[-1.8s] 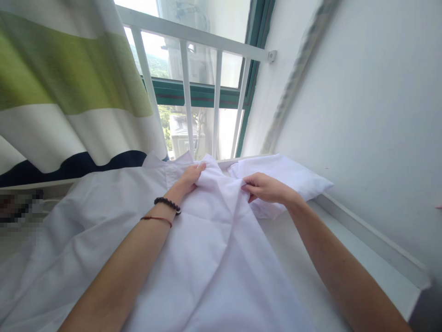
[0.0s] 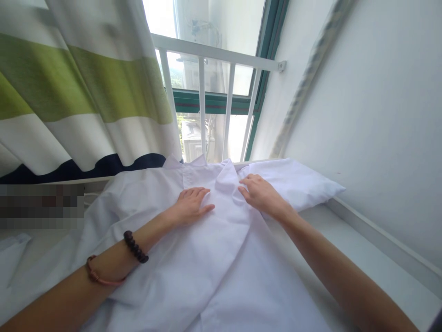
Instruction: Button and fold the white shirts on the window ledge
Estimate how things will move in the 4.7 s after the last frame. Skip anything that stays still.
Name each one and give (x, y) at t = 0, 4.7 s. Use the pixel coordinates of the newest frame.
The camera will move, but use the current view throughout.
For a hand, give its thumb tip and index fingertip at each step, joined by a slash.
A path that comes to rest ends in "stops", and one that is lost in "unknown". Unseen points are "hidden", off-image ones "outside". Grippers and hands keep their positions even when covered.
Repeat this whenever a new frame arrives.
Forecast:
white long-sleeved button shirt: (204, 242) (211, 232)
right hand: (239, 187)/(237, 183) (240, 214)/(240, 205)

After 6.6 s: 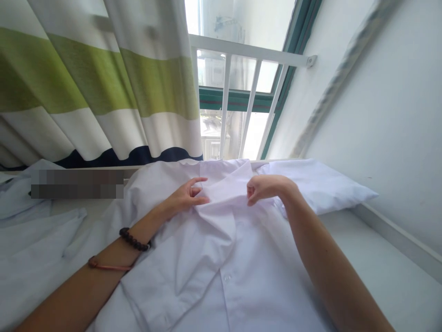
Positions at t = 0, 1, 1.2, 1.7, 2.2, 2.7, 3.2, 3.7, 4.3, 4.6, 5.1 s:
white long-sleeved button shirt: (218, 240) (208, 254) (199, 262) (206, 257) (207, 256) (206, 255) (206, 257) (206, 257) (202, 265) (195, 270) (190, 268)
left hand: (209, 198)/(206, 180) (186, 240)/(178, 240) (139, 234)/(156, 221) (102, 297)/(154, 254) (146, 248)/(149, 235) (83, 325)/(164, 248) (136, 261)/(139, 240) outside/(157, 330) (163, 290)/(153, 292) (142, 289)/(140, 272) (153, 258)/(157, 241)
right hand: (252, 207)/(251, 201) (230, 250)/(223, 246) (214, 270)/(211, 261) (223, 210)/(223, 193) (228, 213)/(226, 195) (227, 210)/(228, 193) (227, 211)/(228, 194) (226, 211)/(228, 193) (221, 219)/(223, 207) (204, 254)/(212, 250) outside

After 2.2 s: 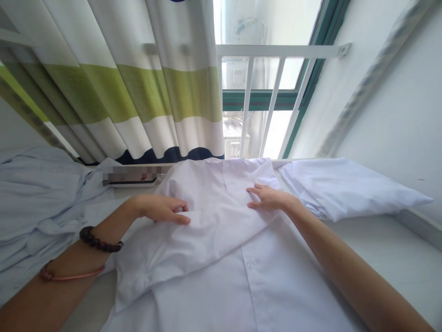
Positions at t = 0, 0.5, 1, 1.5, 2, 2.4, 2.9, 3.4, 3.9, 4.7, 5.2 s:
white long-sleeved button shirt: (231, 240) (231, 239) (231, 241) (231, 240) (228, 246) (223, 248) (219, 245) (214, 252) (218, 252) stops
left hand: (185, 225)/(186, 216) (151, 267)/(197, 228) (178, 233)/(179, 219) (174, 295)/(195, 287) (199, 258)/(191, 259) (183, 256)/(180, 243) (189, 234)/(191, 222) (191, 225)/(192, 212) (191, 209)/(195, 206) (200, 212)/(201, 210) (201, 214)/(206, 216)
right hand: (250, 205)/(247, 189) (249, 203)/(250, 188) (249, 204)/(250, 188) (249, 204)/(250, 188) (244, 210)/(245, 199) (231, 236)/(237, 234) outside/(165, 317) (205, 217)/(212, 228) (211, 222)/(215, 212) (203, 228)/(205, 235) (199, 233)/(204, 242)

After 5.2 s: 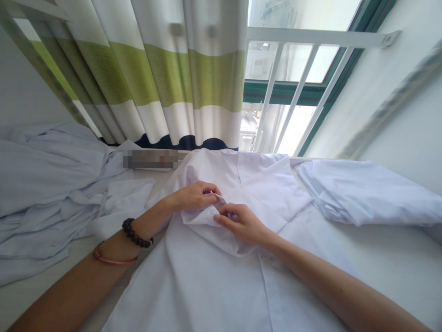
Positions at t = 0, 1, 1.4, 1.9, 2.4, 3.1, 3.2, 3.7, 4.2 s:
left hand: (218, 200)/(221, 203) (218, 207)/(217, 207) (216, 202)/(215, 205) (216, 210)/(214, 211) (218, 207)/(214, 207) (216, 212)/(215, 211) (215, 213)/(215, 212) (216, 213)/(215, 215) (219, 214)/(217, 210)
right hand: (216, 217)/(221, 227) (221, 205)/(223, 214) (221, 208)/(218, 210) (222, 208)/(221, 216) (217, 211)/(217, 215) (218, 217)/(218, 218) (219, 217)/(218, 220) (218, 216)/(218, 220) (221, 210)/(224, 206)

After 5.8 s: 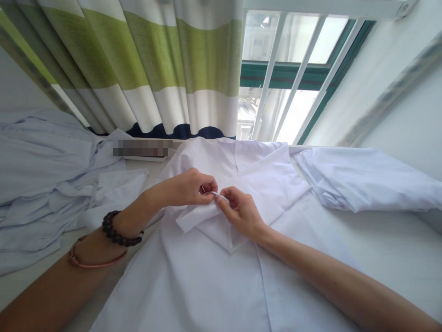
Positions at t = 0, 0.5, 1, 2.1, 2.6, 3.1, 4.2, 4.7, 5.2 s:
white long-sleeved button shirt: (232, 235) (232, 238) (234, 237) (233, 239) (233, 258) (231, 239) (233, 236) (232, 237) (223, 238)
left hand: (213, 198)/(212, 198) (211, 202)/(208, 204) (216, 197)/(210, 199) (206, 204)/(210, 207) (171, 234)/(170, 236) (195, 233)/(189, 219) (174, 238)/(193, 207) (164, 213)/(169, 205) (177, 202)/(177, 201)
right hand: (218, 200)/(219, 202) (217, 201)/(216, 203) (221, 198)/(222, 198) (219, 208)/(214, 207) (215, 260)/(216, 241) (231, 222)/(221, 214) (255, 180)/(255, 169) (230, 203)/(227, 188) (147, 291)/(147, 280)

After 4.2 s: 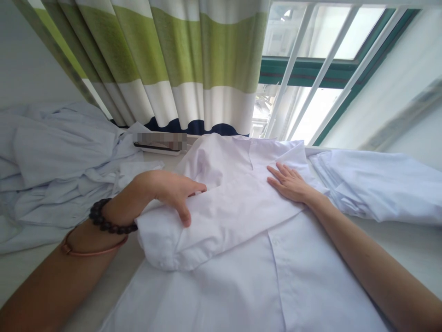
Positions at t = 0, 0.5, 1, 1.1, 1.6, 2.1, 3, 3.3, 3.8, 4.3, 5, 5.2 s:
white long-sleeved button shirt: (243, 232) (243, 233) (236, 232) (236, 232) (238, 232) (237, 233) (237, 232) (236, 231) (237, 229) (232, 234) (226, 253) (226, 251)
left hand: (189, 228)/(206, 200) (179, 204)/(183, 196) (192, 194)/(191, 194) (192, 195)/(191, 194) (197, 197)/(192, 195) (197, 197)/(193, 196) (196, 198)/(193, 196) (194, 198)/(192, 198) (213, 191)/(213, 191) (214, 191)/(214, 191) (176, 222)/(187, 215) (178, 214)/(189, 212)
right hand: (268, 179)/(268, 168) (244, 199)/(241, 184) (164, 274)/(163, 264) (162, 273)/(161, 263) (171, 253)/(163, 245) (178, 249)/(162, 257) (184, 248)/(160, 241) (173, 252)/(168, 248) (174, 265)/(169, 252) (165, 268)/(169, 269) (194, 217)/(194, 216) (194, 220)/(191, 214)

